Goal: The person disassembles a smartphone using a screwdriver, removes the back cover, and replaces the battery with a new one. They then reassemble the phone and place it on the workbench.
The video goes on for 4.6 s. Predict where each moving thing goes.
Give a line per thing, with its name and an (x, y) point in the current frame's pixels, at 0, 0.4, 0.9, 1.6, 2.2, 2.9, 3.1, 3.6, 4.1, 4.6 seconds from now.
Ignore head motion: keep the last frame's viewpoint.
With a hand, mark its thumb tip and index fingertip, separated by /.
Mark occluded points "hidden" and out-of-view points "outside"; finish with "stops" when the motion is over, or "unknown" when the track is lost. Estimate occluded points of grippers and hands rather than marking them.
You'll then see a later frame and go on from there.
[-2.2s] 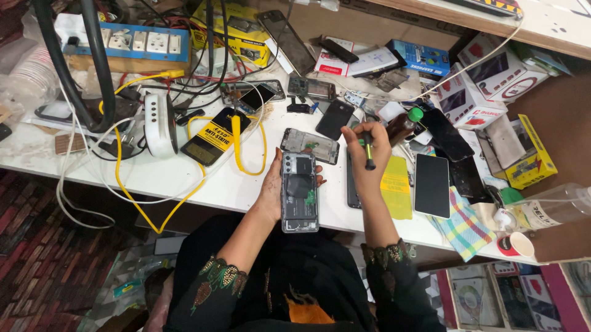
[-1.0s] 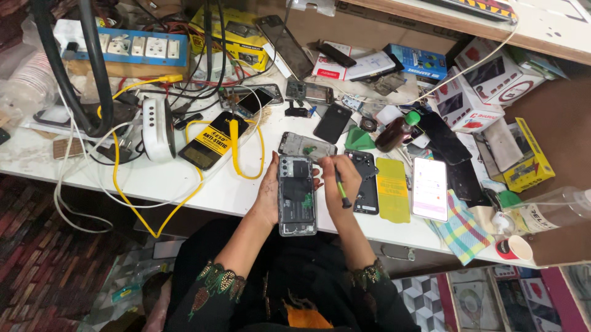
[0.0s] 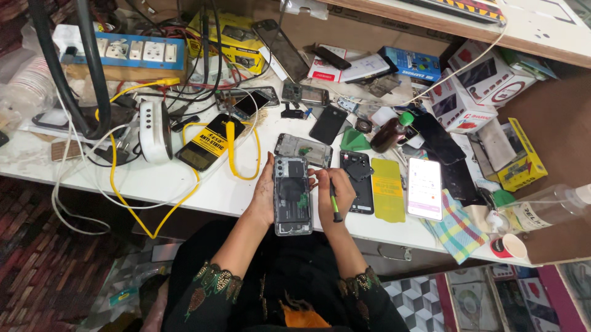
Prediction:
green and black screwdriver: (333, 201) (331, 202) (330, 202) (329, 202) (329, 204) (325, 204) (325, 205) (323, 205) stops
right hand: (323, 171)/(318, 176) (320, 171)/(316, 176) (317, 172)/(315, 177) (317, 172)/(315, 179) (317, 172)/(315, 178) (316, 175)/(315, 179) (315, 175)/(316, 179) stops

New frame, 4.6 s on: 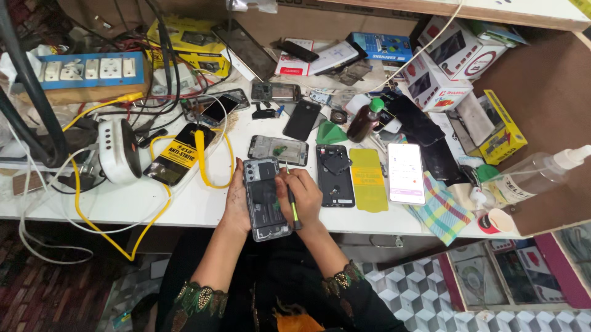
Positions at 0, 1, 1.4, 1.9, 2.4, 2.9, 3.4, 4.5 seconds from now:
opened smartphone with exposed internals: (267, 199) (268, 199) (267, 200) (266, 198) (259, 195) (211, 188) (250, 180) (278, 135)
green and black screwdriver: (292, 205) (290, 199) (293, 198) (306, 193) (293, 188) (259, 190) hidden (251, 173)
left hand: (238, 159)/(271, 164) (238, 157)/(270, 161) (239, 159)/(271, 164) (237, 160)/(276, 167) (221, 164)/(262, 157) (161, 172)/(202, 153) (204, 153)/(250, 144) (266, 167)/(258, 168)
right hand: (280, 178)/(281, 176) (284, 185)/(282, 174) (287, 179)/(285, 174) (299, 168)/(296, 163) (294, 180)/(284, 165) (268, 181)/(249, 160) (269, 183)/(261, 179) (281, 138)/(283, 140)

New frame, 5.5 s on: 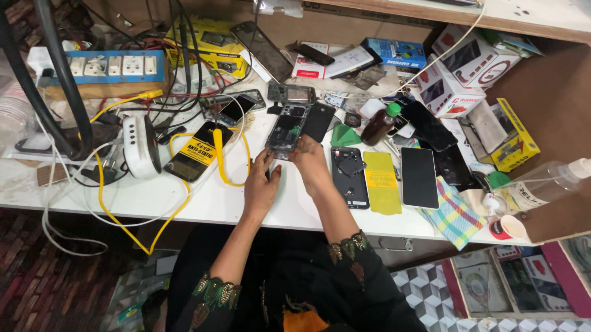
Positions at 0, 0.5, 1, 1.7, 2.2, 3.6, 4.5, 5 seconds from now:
blue and yellow Crazy packet: hidden hidden hidden hidden outside (280, 185) (218, 151) (189, 146)
left hand: (280, 167)/(268, 149) (272, 167)/(268, 150) (278, 169)/(276, 159) (279, 167)/(274, 155) (280, 170)/(272, 155) (237, 162)/(278, 146) (207, 147)/(216, 120) (151, 141)/(172, 115)
right hand: (294, 159)/(289, 138) (337, 143)/(333, 128) (464, 117)/(434, 106) outside/(589, 59) outside (313, 174)/(296, 172) (296, 175)/(276, 173) (295, 188)/(285, 175)

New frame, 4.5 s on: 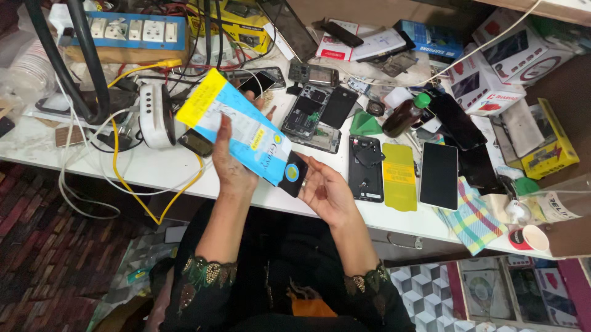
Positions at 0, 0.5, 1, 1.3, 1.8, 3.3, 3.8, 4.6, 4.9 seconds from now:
blue and yellow Crazy packet: (235, 127) (197, 120) (183, 113) (246, 133) (277, 159) stops
display panel with orange flex cable: (292, 174) (286, 167) (310, 157) (333, 147) (334, 145) (261, 127) (265, 132) (234, 130) (233, 127)
white HD+ packet with diamond logo: hidden hidden hidden hidden hidden outside (563, 114) (385, 147) (353, 148)
left hand: (223, 121)/(234, 93) (164, 110)/(189, 84) (161, 109)/(163, 97) (243, 121)/(216, 110) (245, 126)/(222, 104) (253, 136)/(255, 121) (234, 123)/(268, 116) (205, 122)/(237, 113) (204, 123)/(242, 110)
right hand: (313, 160)/(292, 155) (311, 173)/(302, 158) (343, 171)/(334, 154) (366, 165)/(359, 145) (364, 159)/(359, 138) (488, 139)/(490, 137) outside/(573, 144) (399, 182)/(399, 165) (369, 180)/(368, 164)

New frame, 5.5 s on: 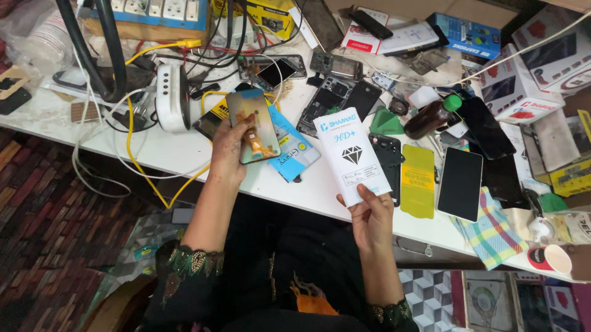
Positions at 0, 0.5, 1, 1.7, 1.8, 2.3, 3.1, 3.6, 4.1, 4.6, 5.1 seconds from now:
display panel with orange flex cable: (253, 125) (266, 129) (271, 130) (282, 120) stops
white HD+ packet with diamond logo: (352, 156) (349, 159) (349, 160) (346, 158) (338, 158) (295, 171) (300, 178) (299, 182) (307, 182) (320, 183) (324, 215)
folded banknotes: hidden hidden hidden (528, 157) (528, 157) (528, 157) (516, 182) (554, 139) (523, 152) hidden hidden
left hand: (247, 121)/(249, 110) (248, 113)/(257, 111) (257, 116)/(259, 109) (286, 139)/(274, 120) (307, 158)/(299, 129) (283, 154)/(308, 154) (297, 169)/(312, 160) (301, 176)/(313, 167) (310, 178)/(317, 160) (297, 161)/(333, 167) (314, 175)/(344, 201)
right hand: (363, 188)/(361, 173) (360, 189)/(358, 176) (361, 190)/(356, 177) (360, 190)/(357, 173) (354, 192)/(348, 174) (414, 190)/(405, 186) (502, 188)/(511, 183) (557, 153)/(574, 151) (528, 141)/(531, 139) (527, 130)/(530, 127) (345, 171)/(339, 166)

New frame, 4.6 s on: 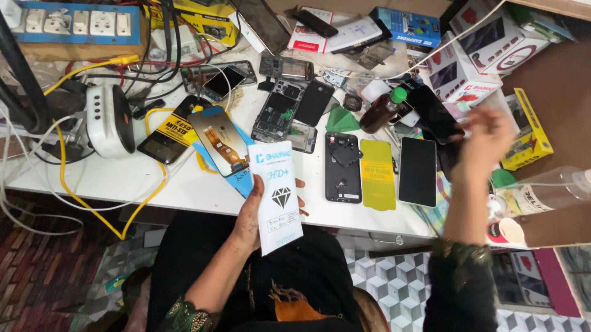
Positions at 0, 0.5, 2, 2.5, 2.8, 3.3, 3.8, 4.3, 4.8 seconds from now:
white HD+ packet with diamond logo: (276, 196) (287, 226) (239, 189) (219, 185) (211, 175) (242, 212) (263, 215) (275, 237) (277, 257)
display assembly with metal frame: hidden hidden hidden (292, 196) (298, 184) (314, 175) (313, 160) (310, 167) (346, 170)
left hand: (253, 175)/(294, 174) (273, 186)/(309, 207) (253, 195)/(226, 145) (223, 190)/(222, 139) (201, 192)/(201, 149) (178, 187)/(220, 180) (240, 224)/(246, 198) (239, 220)/(293, 225) (257, 240)/(302, 249)
right hand: (473, 115)/(476, 112) (306, 176)/(300, 172) (286, 201)/(284, 183) (314, 191)/(303, 176) (309, 191)/(315, 167) (329, 173)/(328, 147) (325, 172)/(318, 159) (310, 184)/(312, 164) (364, 161)/(365, 149)

